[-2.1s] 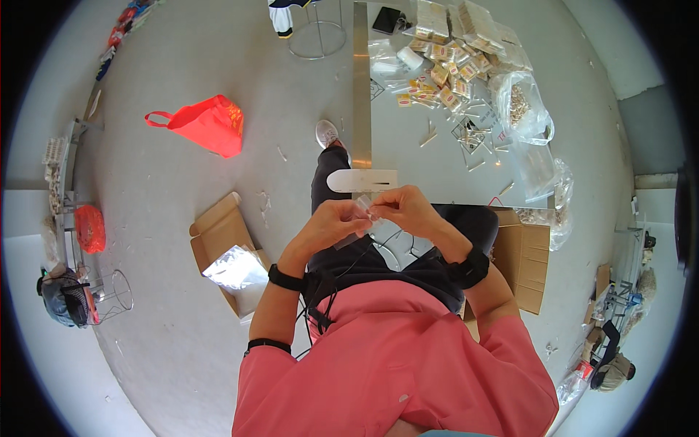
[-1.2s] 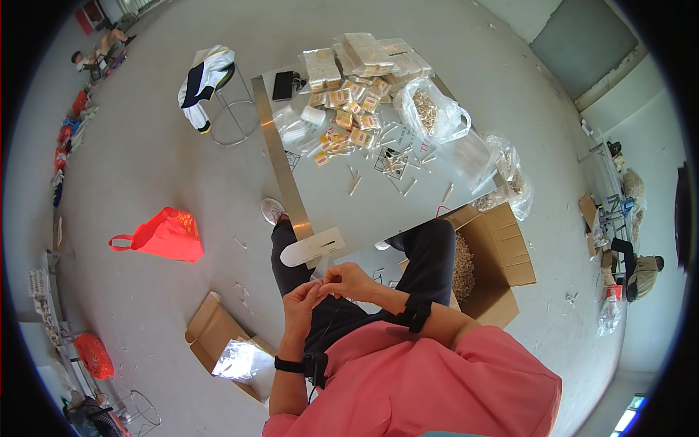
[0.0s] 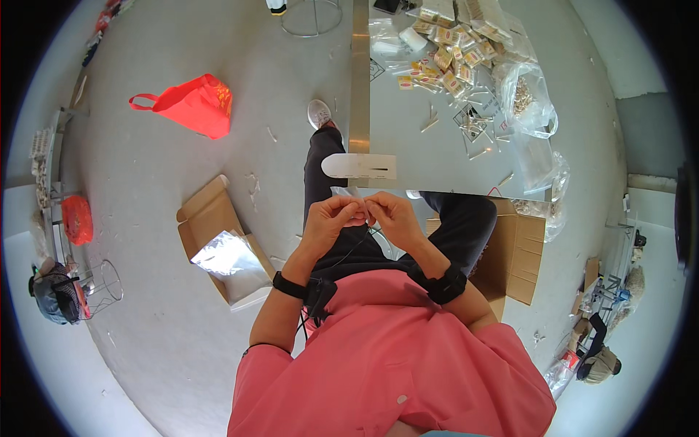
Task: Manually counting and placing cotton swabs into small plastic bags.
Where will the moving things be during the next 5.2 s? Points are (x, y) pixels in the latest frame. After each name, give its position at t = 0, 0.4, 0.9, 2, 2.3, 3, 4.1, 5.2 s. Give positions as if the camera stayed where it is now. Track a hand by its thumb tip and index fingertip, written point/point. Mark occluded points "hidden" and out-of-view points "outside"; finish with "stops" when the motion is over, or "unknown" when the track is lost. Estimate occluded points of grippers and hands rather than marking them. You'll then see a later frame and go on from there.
small clear plastic bag: (347, 197) (344, 195) (338, 187) (343, 187) (319, 164) (303, 163) (307, 163) (325, 169)
left hand: (354, 204)/(362, 204) (359, 206)/(360, 205) (349, 204)/(344, 203) (343, 204)/(336, 202) (329, 187)/(325, 190) (324, 174)/(321, 176) (338, 178)/(335, 180) (341, 172)/(344, 173)
right hand: (366, 207)/(361, 206) (364, 207)/(357, 205) (365, 201)/(363, 202) (355, 193)/(366, 173) (347, 178)/(347, 174) (325, 159)/(326, 159) (334, 160)/(334, 160) (348, 158)/(351, 157)

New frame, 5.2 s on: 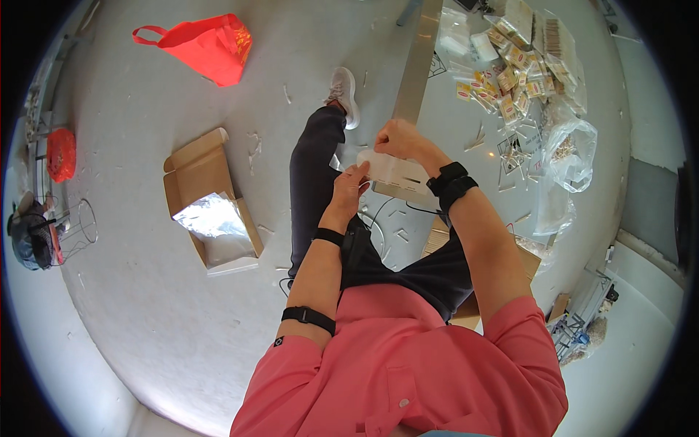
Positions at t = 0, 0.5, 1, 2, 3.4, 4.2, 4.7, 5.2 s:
small clear plastic bag: (352, 160) (354, 162) (360, 160) (378, 166) (360, 164) stops
left hand: (366, 164)/(367, 165) (378, 172)/(376, 169) (372, 175)/(369, 182) (373, 164)/(382, 148) (417, 173)/(431, 157) (414, 168)/(428, 153) unknown
right hand: (376, 151)/(379, 149) (378, 157)/(377, 153) (381, 153)/(384, 152) (385, 171)/(387, 170) (465, 153)/(467, 153) (479, 193)/(481, 191) (491, 194)/(498, 196) (480, 175)/(481, 177)

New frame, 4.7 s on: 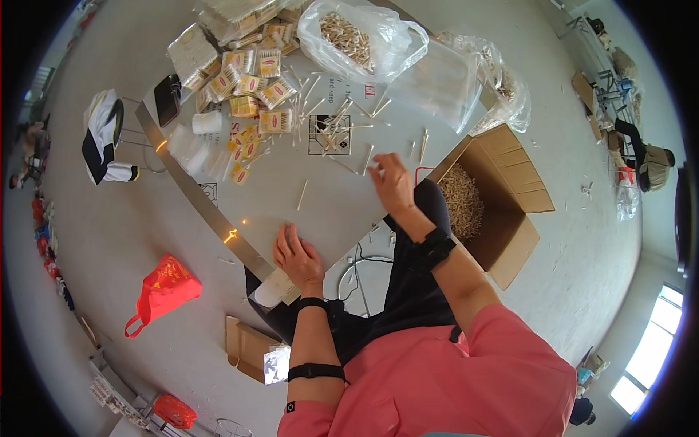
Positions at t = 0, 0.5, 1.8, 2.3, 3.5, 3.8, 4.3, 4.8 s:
wooden cotton swab: (301, 193) (301, 193) (301, 193) (301, 196) (323, 223) (321, 231) stops
wooden cotton swab: (343, 165) (343, 165) (325, 188) (327, 185) (352, 173) (323, 218) (321, 220) (326, 225)
right hand: (373, 169)/(380, 160) (348, 169)/(352, 168) (338, 201)/(341, 193) (341, 194)/(346, 187) (364, 171)/(362, 165) (345, 207)/(344, 199) (340, 227)/(337, 213) (349, 221)/(348, 209)

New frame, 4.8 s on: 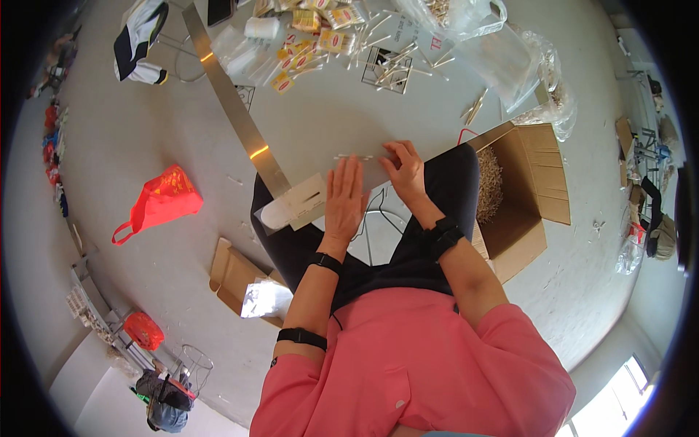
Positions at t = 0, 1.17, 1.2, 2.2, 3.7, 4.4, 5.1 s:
bunch of loose cotton swabs: (388, 62) (388, 62) (388, 62) (388, 62) (364, 90) (342, 101) (337, 95)
right hand: (382, 160)/(384, 148) (364, 132)/(368, 132) (362, 133)/(366, 132) (349, 164)/(349, 160) (373, 22)/(365, 10) (354, 79)/(359, 60) (331, 54)/(354, 32)

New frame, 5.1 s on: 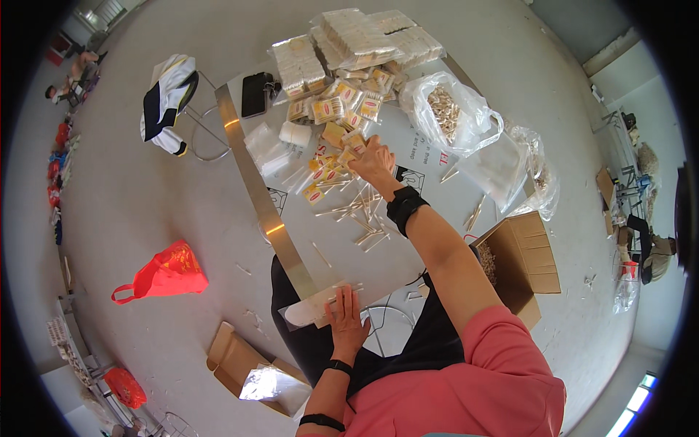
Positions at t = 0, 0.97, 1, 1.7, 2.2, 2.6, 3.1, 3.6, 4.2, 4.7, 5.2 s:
yellow-labelled packet of swabs: (354, 143) (355, 125) (355, 125) hidden hidden hidden hidden hidden hidden hidden hidden
right hand: (350, 166)/(371, 145) (443, 108)/(441, 96) (440, 105)/(439, 93) (394, 242)/(402, 225) (376, 232)/(377, 226) (378, 227)/(380, 226) (404, 215)/(407, 206) (379, 278)/(382, 274) (380, 222)/(384, 216) (435, 260)/(432, 257) (456, 213)/(464, 212)

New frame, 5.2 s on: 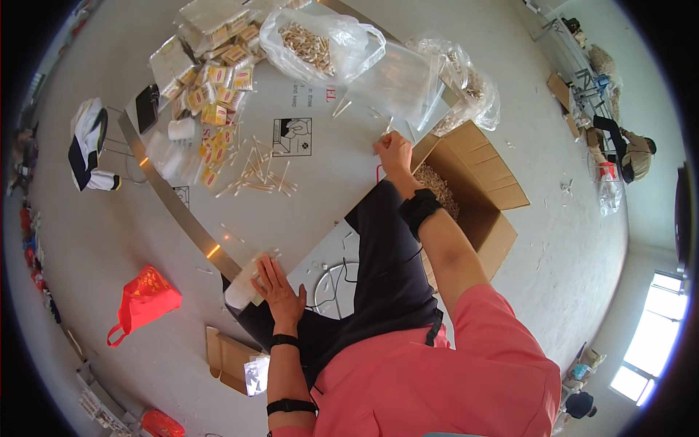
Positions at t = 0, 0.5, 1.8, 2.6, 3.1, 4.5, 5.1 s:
wooden cotton swab: (342, 109) (349, 112) (350, 139) (353, 145) (353, 145) hidden hidden
right hand: (372, 146)/(383, 142) (355, 128)/(344, 117) (357, 132)/(354, 131) (392, 161)/(390, 158) (360, 160)/(368, 159) (289, 253)/(287, 250) (296, 246)/(292, 239)

